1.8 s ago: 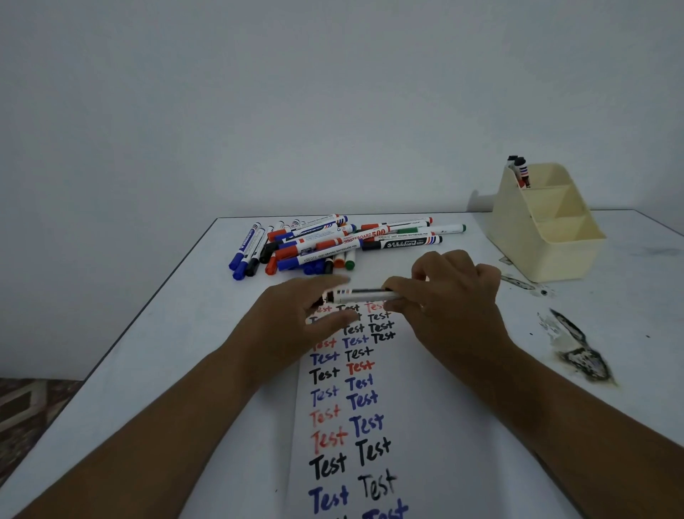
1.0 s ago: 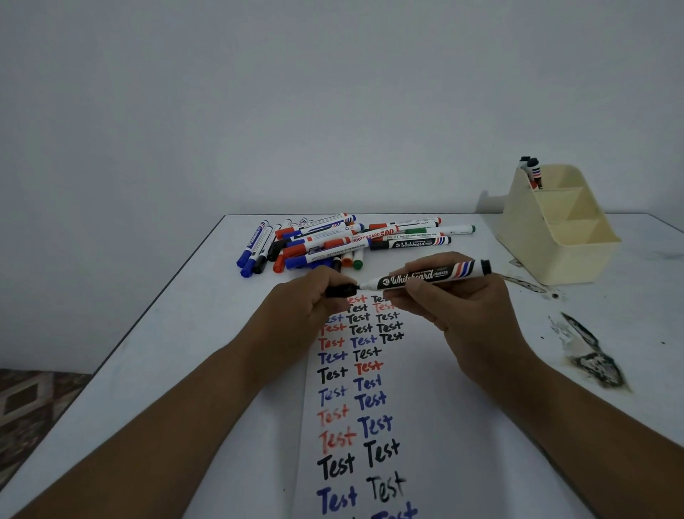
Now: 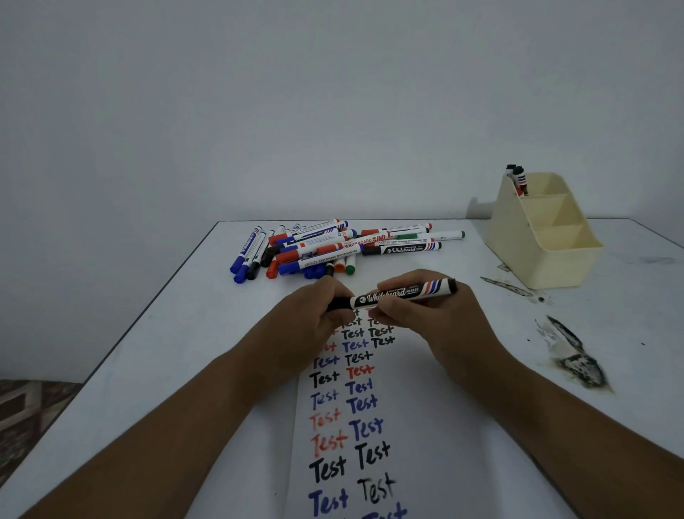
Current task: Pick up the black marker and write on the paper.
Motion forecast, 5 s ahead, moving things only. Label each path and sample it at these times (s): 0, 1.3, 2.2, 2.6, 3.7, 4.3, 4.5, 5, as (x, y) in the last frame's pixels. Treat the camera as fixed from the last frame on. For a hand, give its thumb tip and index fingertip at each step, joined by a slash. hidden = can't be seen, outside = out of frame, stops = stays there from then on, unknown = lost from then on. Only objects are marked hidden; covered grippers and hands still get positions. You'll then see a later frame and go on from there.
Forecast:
black whiteboard marker: (393, 294) (556, 159) (537, 182) stops
black dry-erase marker: (402, 248) (402, 248) (402, 248) (399, 256) (372, 286) (400, 281) (436, 260) (392, 292)
left hand: (352, 307)/(353, 304) (352, 331)/(345, 298) (352, 329)/(345, 297) (353, 327)/(345, 295) (349, 301)/(353, 286) (379, 317)/(377, 298) (350, 295)/(345, 264) (352, 306)/(352, 268)
right hand: (385, 303)/(383, 288) (563, 155)/(558, 126) (423, 240)/(415, 224) (411, 261)/(411, 242) (379, 295)/(370, 279) (397, 275)/(385, 275) (416, 262)/(406, 260) (388, 292)/(379, 266)

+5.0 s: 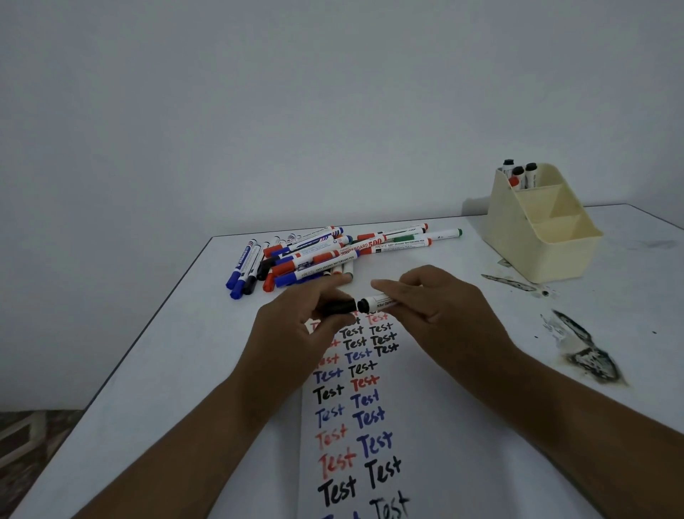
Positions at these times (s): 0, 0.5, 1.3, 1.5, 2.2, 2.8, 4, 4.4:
black dry-erase marker: (390, 301) (396, 299) (395, 297) (399, 298) (389, 300) (435, 265) (408, 291) (410, 285)
left hand: (351, 316)/(349, 276) (360, 322)/(359, 298) (354, 301)/(355, 293) (355, 304)/(355, 296) (356, 305)/(353, 299) (369, 358)/(349, 297) (354, 347)/(349, 306) (357, 354)/(351, 306)
right hand: (388, 299)/(377, 272) (391, 319)/(382, 289) (384, 311)/(379, 293) (385, 313)/(378, 298) (374, 309)/(371, 292) (407, 272)/(409, 272) (378, 323)/(387, 315) (386, 328)/(393, 318)

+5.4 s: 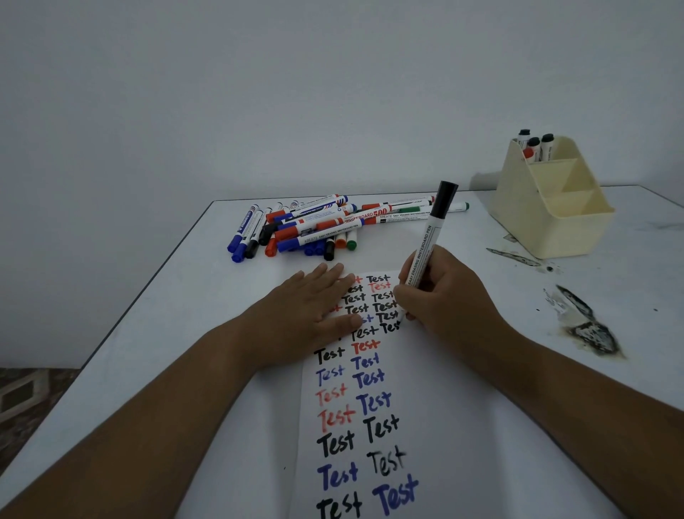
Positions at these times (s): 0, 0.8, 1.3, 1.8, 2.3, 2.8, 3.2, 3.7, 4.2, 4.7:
black dry-erase marker: (427, 242) (422, 227) (384, 270) (380, 279) (391, 270) (445, 225) (423, 239) (397, 263) (392, 264) (489, 185)
left hand: (360, 320)/(355, 273) (364, 320)/(350, 260) (358, 278)/(342, 219) (356, 283)/(356, 271) (368, 296)/(350, 242) (342, 278)/(335, 222) (352, 280)/(349, 230) (336, 269)/(346, 264) (339, 263)/(346, 261) (349, 303)/(342, 262)
right hand: (396, 286)/(404, 280) (396, 265)/(397, 243) (395, 289)/(403, 270) (385, 296)/(394, 277) (394, 283)/(401, 268) (407, 248)/(418, 231) (400, 268)/(414, 244) (396, 272)/(403, 263) (391, 276)/(396, 262) (488, 194)/(530, 149)

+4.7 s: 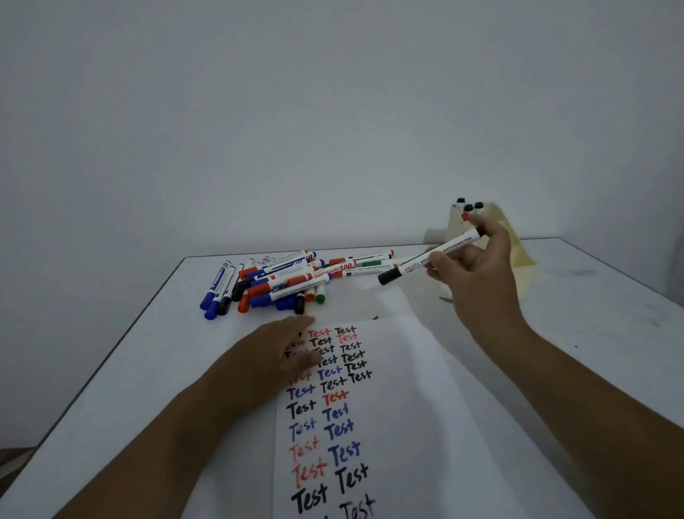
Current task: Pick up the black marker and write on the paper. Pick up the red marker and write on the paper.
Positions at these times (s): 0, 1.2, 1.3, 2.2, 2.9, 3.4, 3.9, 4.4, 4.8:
black dry-erase marker: (432, 255) (492, 206) stops
red whiteboard marker: (364, 271) (364, 271) (364, 271) (364, 271) (380, 282) (343, 300) (349, 300) (364, 311) (352, 322)
left hand: (322, 354)/(315, 314) (322, 348)/(318, 318) (322, 348)/(318, 317) (323, 350)/(318, 318) (325, 351)/(317, 316) (323, 321)/(321, 290) (325, 321)/(327, 301) (315, 327)/(323, 301) (317, 329)/(325, 305)
right hand: (436, 255)/(465, 219) (503, 210)/(495, 179) (474, 219)/(463, 189) (380, 275)/(380, 269) (401, 283)/(398, 279) (350, 306)/(355, 283) (352, 298)/(343, 294) (355, 315)/(356, 297) (354, 338)/(352, 317)

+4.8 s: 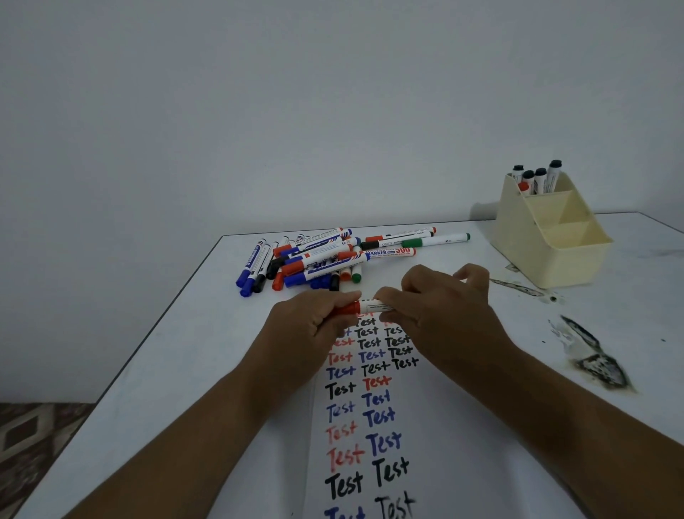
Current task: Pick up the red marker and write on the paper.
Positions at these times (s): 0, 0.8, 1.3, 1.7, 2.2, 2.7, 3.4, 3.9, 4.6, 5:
red whiteboard marker: (387, 305) (389, 318) (411, 277) (457, 253) (442, 303) (437, 308) (438, 309) (447, 302) (446, 301) (463, 288)
left hand: (349, 311)/(357, 286) (358, 320)/(365, 278) (376, 355)/(363, 285) (372, 368)/(364, 308) (371, 366)/(360, 307) (370, 369)/(366, 309) stops
right hand: (389, 321)/(387, 299) (385, 332)/(386, 313) (395, 283)/(404, 278) (424, 252)/(438, 252) (402, 333)/(414, 315) (398, 344)/(409, 322) (404, 342)/(415, 325) (411, 337)/(421, 322) (415, 338)/(424, 323) (421, 311)/(431, 296)

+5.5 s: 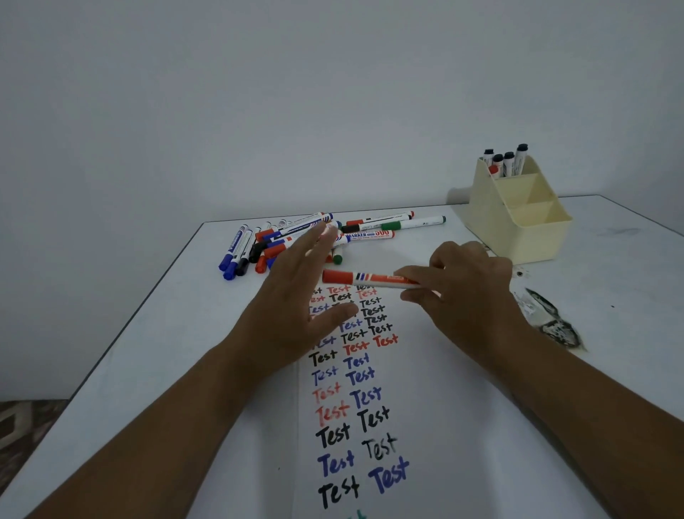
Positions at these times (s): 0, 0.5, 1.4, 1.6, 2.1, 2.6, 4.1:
red whiteboard marker: (383, 280) (378, 296) (431, 257) (422, 271) (403, 285) (400, 298) (542, 141)
left hand: (360, 307)/(340, 228) (351, 298)/(351, 285) (342, 297)/(343, 260) (338, 294)/(340, 264) (343, 297)/(349, 274) (350, 300)/(355, 292) (341, 309)/(330, 279)
right hand: (409, 299)/(404, 277) (393, 308)/(397, 285) (417, 267)/(412, 259) (402, 282)/(404, 269) (388, 298)/(392, 276) (381, 311)/(384, 290) (555, 126)/(548, 105)

